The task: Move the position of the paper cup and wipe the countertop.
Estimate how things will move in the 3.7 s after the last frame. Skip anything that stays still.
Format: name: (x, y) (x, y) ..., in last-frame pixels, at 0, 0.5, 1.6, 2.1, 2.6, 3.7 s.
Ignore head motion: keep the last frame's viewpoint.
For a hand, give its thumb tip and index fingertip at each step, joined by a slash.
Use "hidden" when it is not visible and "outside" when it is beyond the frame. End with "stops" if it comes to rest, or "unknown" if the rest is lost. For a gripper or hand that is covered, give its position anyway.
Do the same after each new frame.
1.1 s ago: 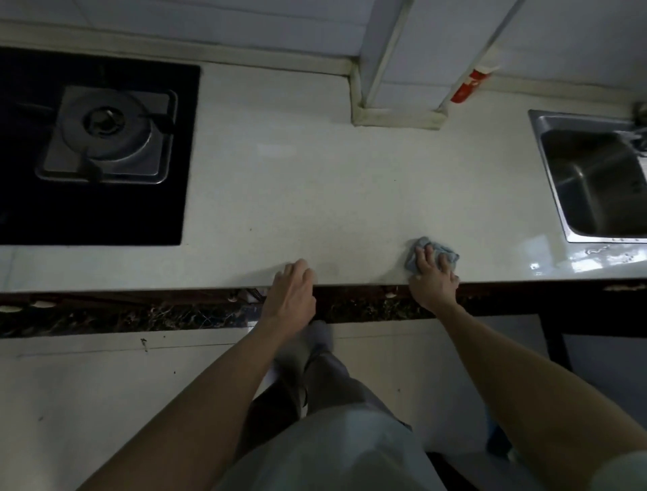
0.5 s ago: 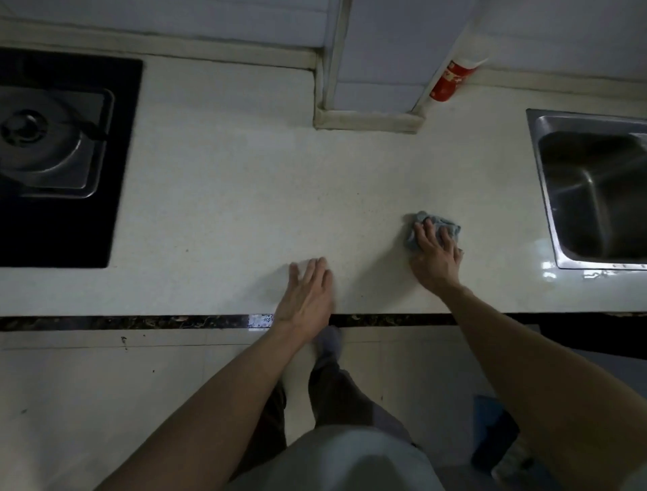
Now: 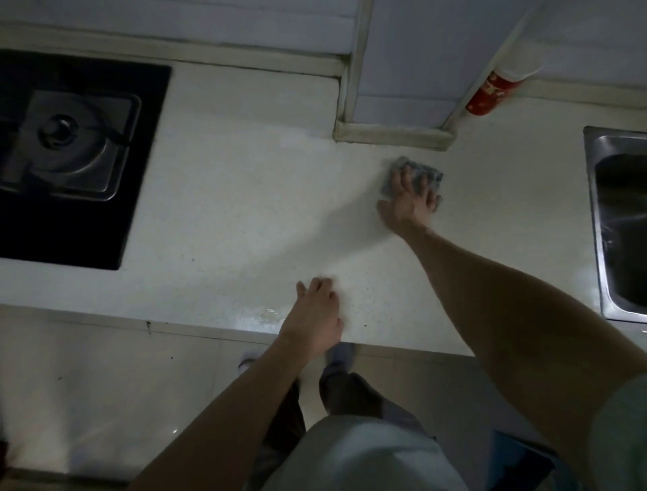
blue-gray cleaning cloth: (413, 181) (364, 226) (398, 283) (412, 304) (346, 229) (499, 245)
left hand: (333, 311)/(327, 295) (331, 308)/(333, 296) (335, 323)/(333, 300) (333, 299)/(333, 265) (316, 308)/(317, 286) (378, 307)/(382, 293)
right hand: (379, 204)/(400, 166) (373, 262)/(349, 231) (373, 315)/(376, 270) (395, 340)/(388, 304) (352, 266)/(328, 236) (488, 247)/(480, 241)

